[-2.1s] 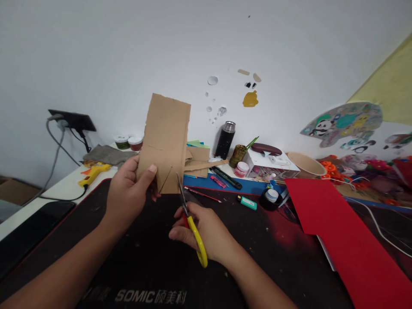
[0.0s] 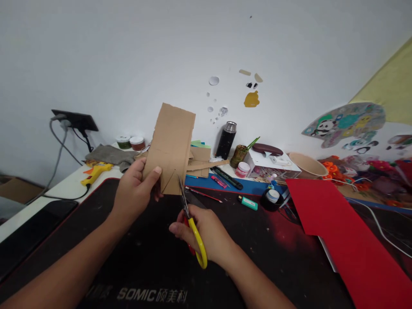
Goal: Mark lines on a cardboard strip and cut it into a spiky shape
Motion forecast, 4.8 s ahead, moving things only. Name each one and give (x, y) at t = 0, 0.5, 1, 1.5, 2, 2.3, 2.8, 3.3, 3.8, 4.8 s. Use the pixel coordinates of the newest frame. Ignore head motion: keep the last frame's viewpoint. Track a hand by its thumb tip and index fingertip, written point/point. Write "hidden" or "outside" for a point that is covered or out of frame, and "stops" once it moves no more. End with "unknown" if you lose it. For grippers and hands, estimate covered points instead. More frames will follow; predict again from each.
right hand: (166, 229)/(177, 227) (156, 255)/(174, 225) (162, 233)/(174, 228) (168, 224)/(176, 227) (174, 218)/(182, 226) (178, 217)/(182, 227) (180, 216)/(184, 226) (175, 219)/(180, 228) (159, 241)/(174, 222) (175, 216)/(182, 223)

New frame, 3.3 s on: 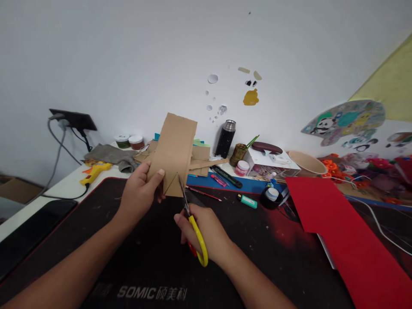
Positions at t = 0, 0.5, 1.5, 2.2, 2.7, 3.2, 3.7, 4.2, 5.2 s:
right hand: (174, 218)/(179, 227) (158, 240)/(173, 221) (174, 215)/(182, 222) (178, 213)/(184, 223) (181, 213)/(185, 225) (179, 215)/(182, 225) (166, 236)/(176, 219) (169, 220)/(176, 218) (175, 213)/(183, 222)

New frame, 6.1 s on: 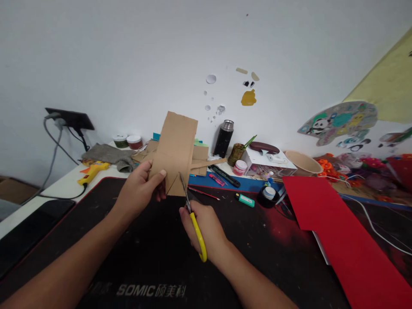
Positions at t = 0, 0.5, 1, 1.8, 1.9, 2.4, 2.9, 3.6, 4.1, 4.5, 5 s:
brown cardboard strip: (174, 154) (166, 153) (168, 153) (170, 157) (170, 157) (169, 157) (170, 158) (170, 158) (169, 156) (166, 152) (167, 153)
left hand: (170, 170)/(164, 171) (166, 168)/(155, 176) (167, 169)/(156, 178) (169, 171)/(158, 181) (170, 170)/(158, 181) (170, 172)/(159, 182) (171, 172)/(159, 181) (170, 172)/(158, 182) (168, 171)/(156, 180) stops
right hand: (181, 210)/(187, 221) (172, 218)/(178, 224) (168, 222)/(175, 223) (172, 215)/(180, 225) (172, 214)/(180, 224) (175, 213)/(182, 224) (178, 214)/(185, 225) (173, 218)/(178, 227) (160, 241)/(174, 223) (162, 225)/(172, 218) (165, 226)/(173, 223)

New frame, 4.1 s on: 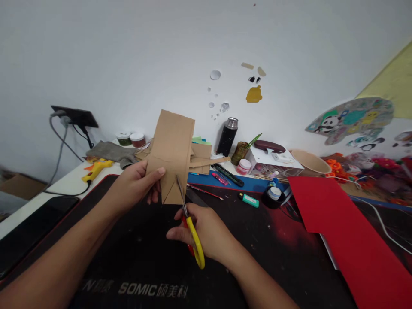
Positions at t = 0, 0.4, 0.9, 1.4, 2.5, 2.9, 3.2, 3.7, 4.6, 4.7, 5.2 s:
right hand: (162, 240)/(176, 222) (165, 224)/(174, 217) (167, 225)/(176, 222) (171, 215)/(179, 222) (180, 213)/(187, 226) (180, 214)/(185, 226) (175, 217)/(178, 226) (161, 241)/(177, 223) (171, 220)/(180, 225) (171, 219)/(180, 224) (175, 216)/(178, 220)

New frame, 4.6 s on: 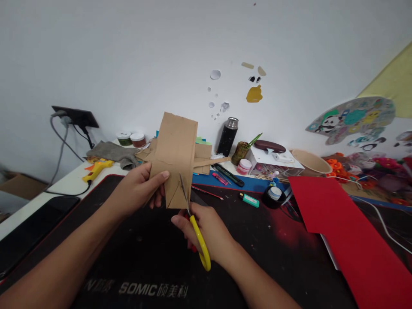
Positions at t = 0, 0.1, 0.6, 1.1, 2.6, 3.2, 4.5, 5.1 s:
brown cardboard strip: (175, 156) (175, 156) (176, 157) (177, 158) (176, 157) (176, 156) (170, 150) (173, 159)
right hand: (171, 220)/(180, 225) (172, 219)/(180, 224) (175, 216)/(178, 220) (178, 215)/(177, 221) (179, 214)/(178, 222) (179, 214)/(179, 223) (163, 231)/(173, 215) (169, 214)/(177, 219)

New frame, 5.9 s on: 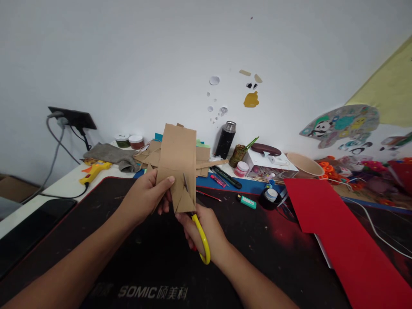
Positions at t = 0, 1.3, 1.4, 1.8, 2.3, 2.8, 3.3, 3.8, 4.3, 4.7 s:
brown cardboard strip: (178, 163) (140, 143) (149, 146) (169, 155) (174, 159) (175, 159) (176, 159) (180, 161) (180, 161) (162, 152)
scissors with yellow and red handles: (194, 218) (200, 208) (204, 205) (210, 202) (211, 202) (213, 201) (211, 201) (210, 202) (208, 202) (201, 204)
left hand: (180, 178)/(169, 187) (152, 156)/(144, 165) (161, 159)/(153, 169) (184, 175)/(174, 177) (187, 178)/(178, 182) (188, 180)/(179, 183) (187, 179)/(179, 185) (190, 181)/(181, 185) (180, 175)/(169, 187) (174, 169)/(165, 176)
right hand: (170, 214)/(180, 220) (180, 202)/(183, 206) (186, 196)/(188, 202) (198, 190)/(197, 198) (197, 191)/(198, 203) (201, 189)/(199, 198) (198, 190)/(198, 200) (196, 192)/(198, 201) (191, 193)/(196, 199) (187, 198)/(192, 205)

